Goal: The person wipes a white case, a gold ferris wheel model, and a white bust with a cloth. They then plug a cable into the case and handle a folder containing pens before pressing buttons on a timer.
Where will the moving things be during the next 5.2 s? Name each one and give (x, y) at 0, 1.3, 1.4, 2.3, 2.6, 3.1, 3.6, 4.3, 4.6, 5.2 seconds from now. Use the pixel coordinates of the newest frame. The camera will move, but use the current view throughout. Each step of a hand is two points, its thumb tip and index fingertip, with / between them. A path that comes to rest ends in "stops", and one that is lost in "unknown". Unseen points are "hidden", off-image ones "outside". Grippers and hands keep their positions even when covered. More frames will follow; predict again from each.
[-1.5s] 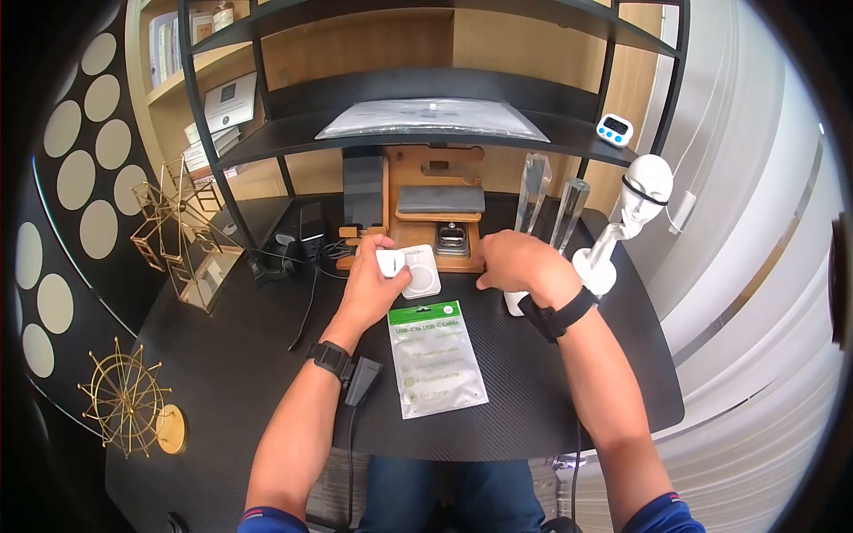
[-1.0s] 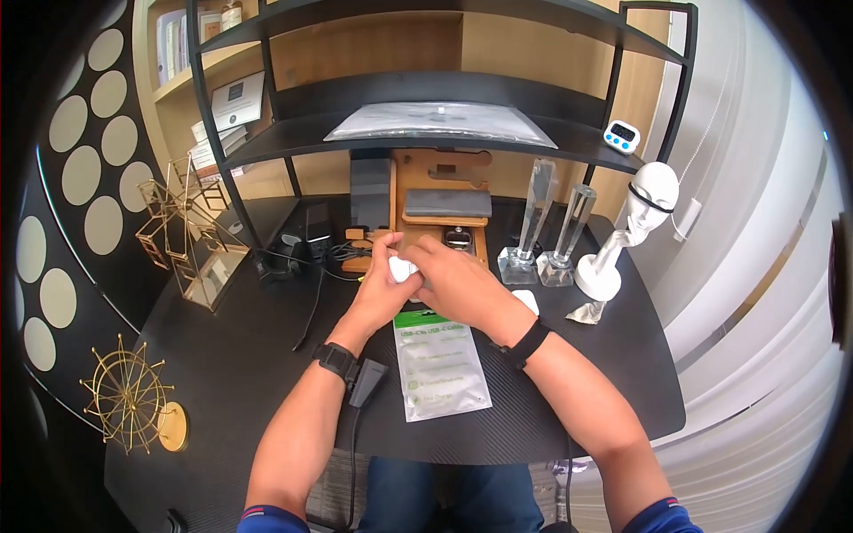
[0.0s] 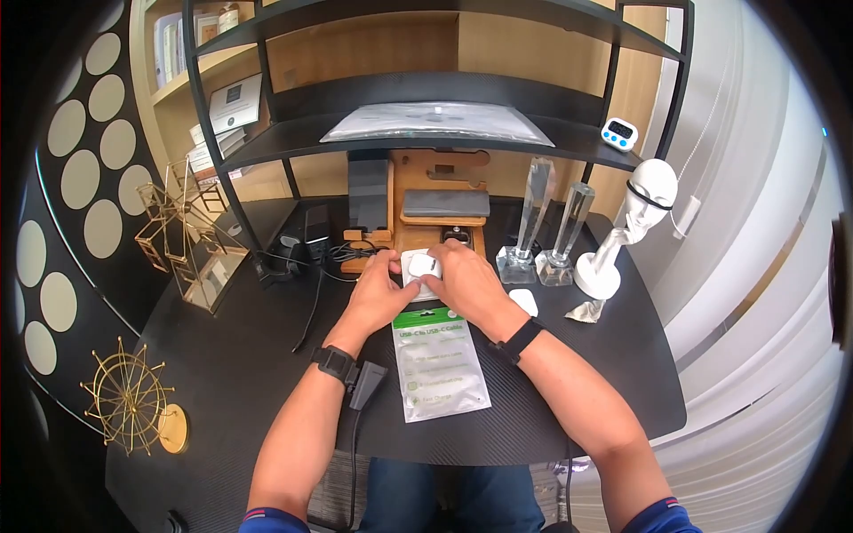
left hand: (413, 284)/(396, 259) (426, 303)/(401, 250) (427, 302)/(402, 251) (427, 304)/(405, 268) (426, 302)/(404, 267) (427, 302)/(406, 270) (428, 304)/(407, 268) (424, 305)/(404, 254) (424, 303)/(404, 253) (425, 296)/(406, 257)
right hand: (430, 280)/(435, 256) (433, 274)/(437, 246) (435, 275)/(441, 247) (436, 276)/(451, 262) (436, 278)/(451, 263) (425, 282)/(447, 256) (426, 282)/(442, 255) (432, 278)/(437, 247) (432, 277)/(437, 240) (462, 265)/(480, 252)

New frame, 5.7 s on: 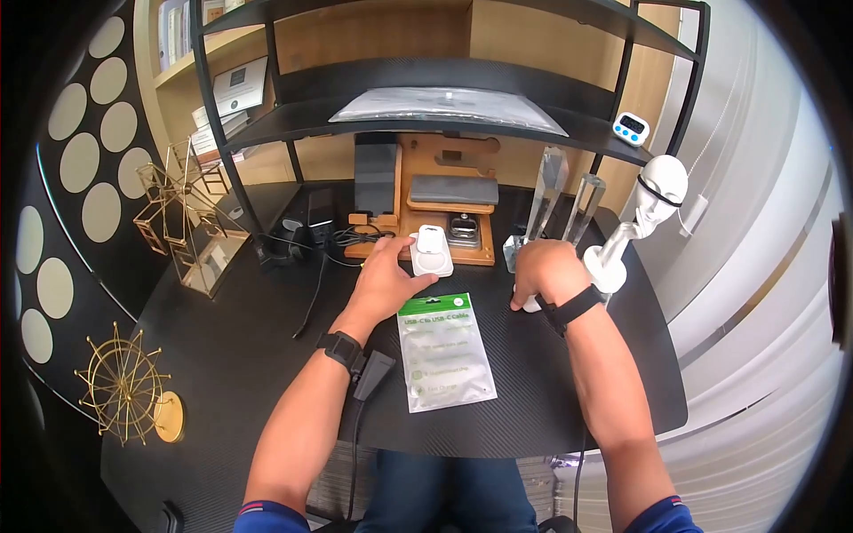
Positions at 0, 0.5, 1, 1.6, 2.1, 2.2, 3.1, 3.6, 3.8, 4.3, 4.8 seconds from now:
small white charger plug: (431, 239) (430, 239) (431, 237) (429, 235) (429, 231) (428, 230) (426, 226) (423, 223) (423, 223) (425, 218) (427, 216)
white charging pad: (432, 259) (423, 259) (419, 258) (421, 256) (431, 256) (430, 255) (428, 248) (427, 244) (426, 243) (427, 235) (426, 231)
white earbuds case: (530, 305) (447, 264) (436, 262) (429, 261) (431, 253) (430, 253) (430, 246) (429, 241) (430, 239) (428, 234) (426, 229)
left hand: (430, 281)/(412, 242) (430, 281)/(412, 242) (430, 283)/(412, 241) (427, 282)/(412, 240) (426, 276)/(407, 242) (425, 276)/(407, 244) (420, 265)/(404, 265) (416, 262)/(405, 263) (424, 263)/(414, 261) (422, 271)/(416, 256) (423, 273)/(412, 252)
right hand: (515, 307)/(528, 279) (446, 281)/(457, 257) (445, 273)/(453, 250) (443, 271)/(451, 252) (449, 276)/(464, 271) (445, 273)/(462, 270) (441, 266)/(456, 272) (443, 266)/(448, 272) (441, 269)/(443, 268) (444, 273)/(438, 258) (443, 277)/(440, 257)

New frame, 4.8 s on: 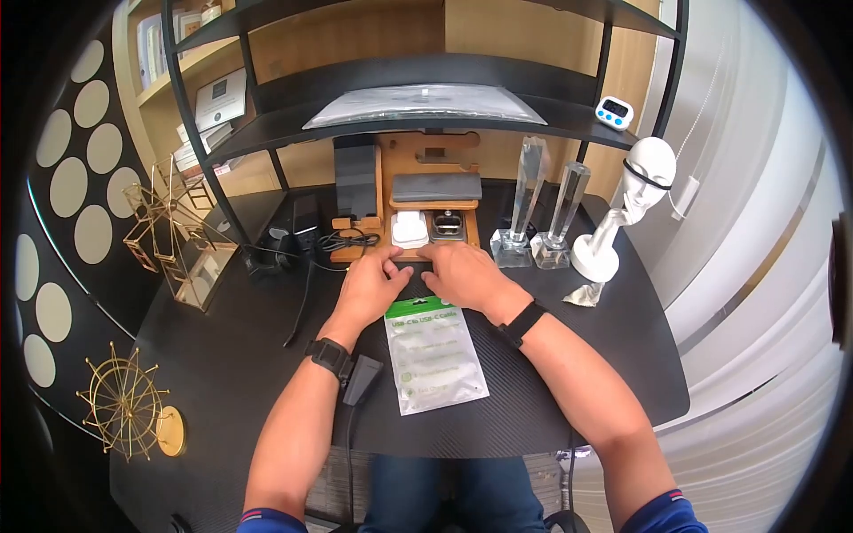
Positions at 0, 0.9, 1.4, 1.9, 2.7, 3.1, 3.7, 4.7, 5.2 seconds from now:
left hand: (409, 273)/(397, 253) (408, 275)/(395, 247) (353, 252)/(347, 236) (361, 259)/(351, 244) (343, 256)/(335, 255) (310, 261)/(312, 246) (330, 251)/(326, 241) (345, 253)/(333, 253) (339, 262)/(325, 243)

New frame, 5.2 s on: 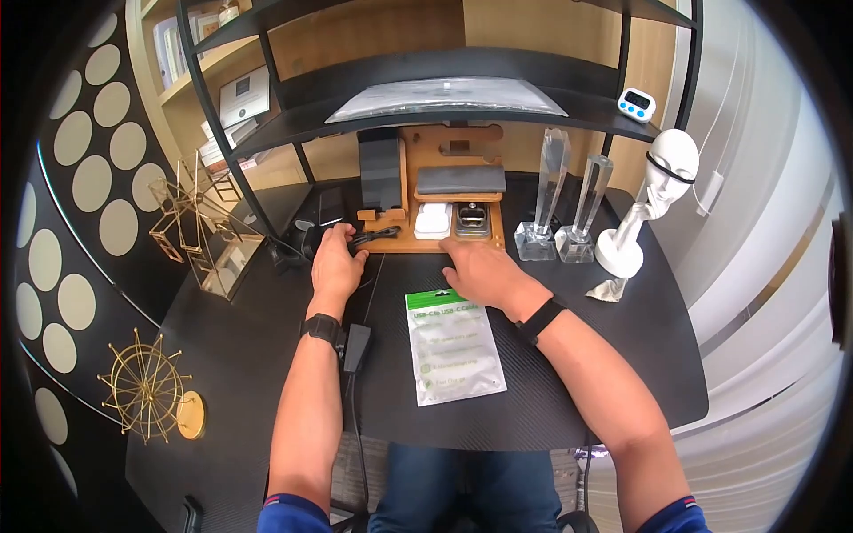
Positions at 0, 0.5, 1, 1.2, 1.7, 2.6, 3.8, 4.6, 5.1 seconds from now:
bundled black USB cable: (372, 236) (372, 236) (373, 235) (373, 235) (373, 236) (371, 238) (422, 242) stops
left hand: (364, 253)/(350, 234) (363, 254)/(353, 234) (365, 256)/(355, 234) (361, 253)/(353, 232) (362, 253)/(356, 235) (360, 255)/(355, 240) (422, 261)/(412, 263) (428, 269)/(416, 256) (426, 268)/(417, 261)
right hand: (450, 271)/(453, 255) (451, 269)/(455, 256) (451, 270)/(455, 257) (450, 271)/(453, 257) (450, 270)/(452, 253) (450, 269)/(452, 253) (432, 249)/(428, 209) (434, 248)/(433, 212) (430, 254)/(427, 217)

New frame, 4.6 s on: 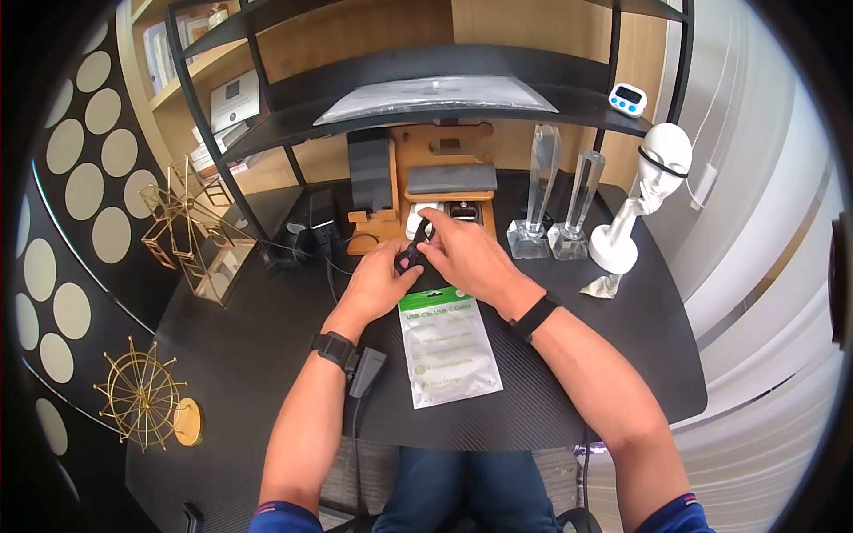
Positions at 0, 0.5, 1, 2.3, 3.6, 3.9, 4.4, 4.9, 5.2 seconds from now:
bundled black USB cable: (414, 248) (413, 246) (410, 243) (426, 239) (406, 229) (411, 228) stops
left hand: (420, 269)/(407, 257) (417, 268)/(409, 262) (419, 264)/(407, 263) (432, 277)/(420, 271) (404, 242)/(396, 221) (406, 239)/(399, 219) (402, 235)/(394, 227) (397, 239)/(400, 239) (398, 242)/(399, 242)
right hand: (426, 248)/(424, 212) (421, 254)/(418, 217) (422, 249)/(433, 244) (423, 249)/(434, 221) (428, 236)/(440, 224) (431, 236)/(443, 218) stops

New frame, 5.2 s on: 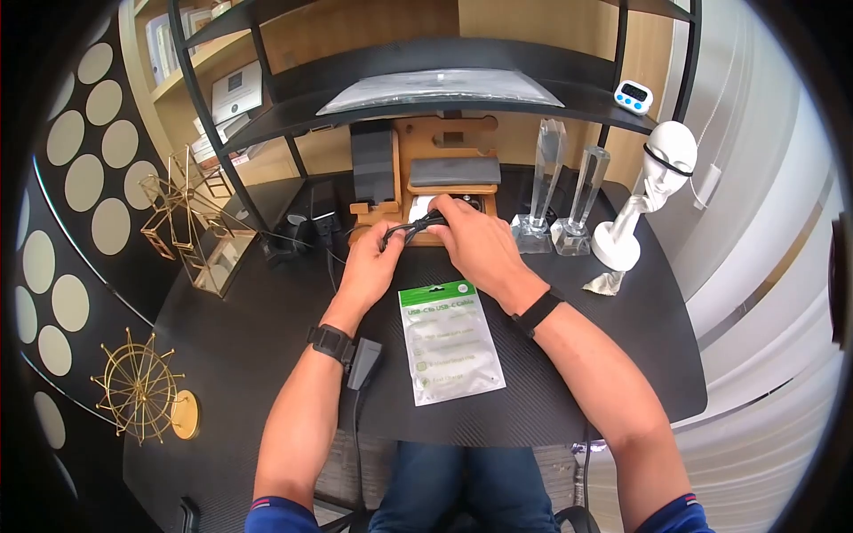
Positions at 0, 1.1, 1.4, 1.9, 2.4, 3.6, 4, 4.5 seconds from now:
bundled black USB cable: (414, 227) (419, 227) (421, 224) (419, 224) (423, 245) (419, 235) (416, 230) (405, 240)
left hand: (400, 234)/(401, 234) (402, 236)/(400, 232) (398, 227)/(398, 231) (399, 221)/(403, 228) (411, 245)/(411, 254) (378, 250)/(372, 234) (376, 253)/(355, 231) (384, 246)/(371, 229)

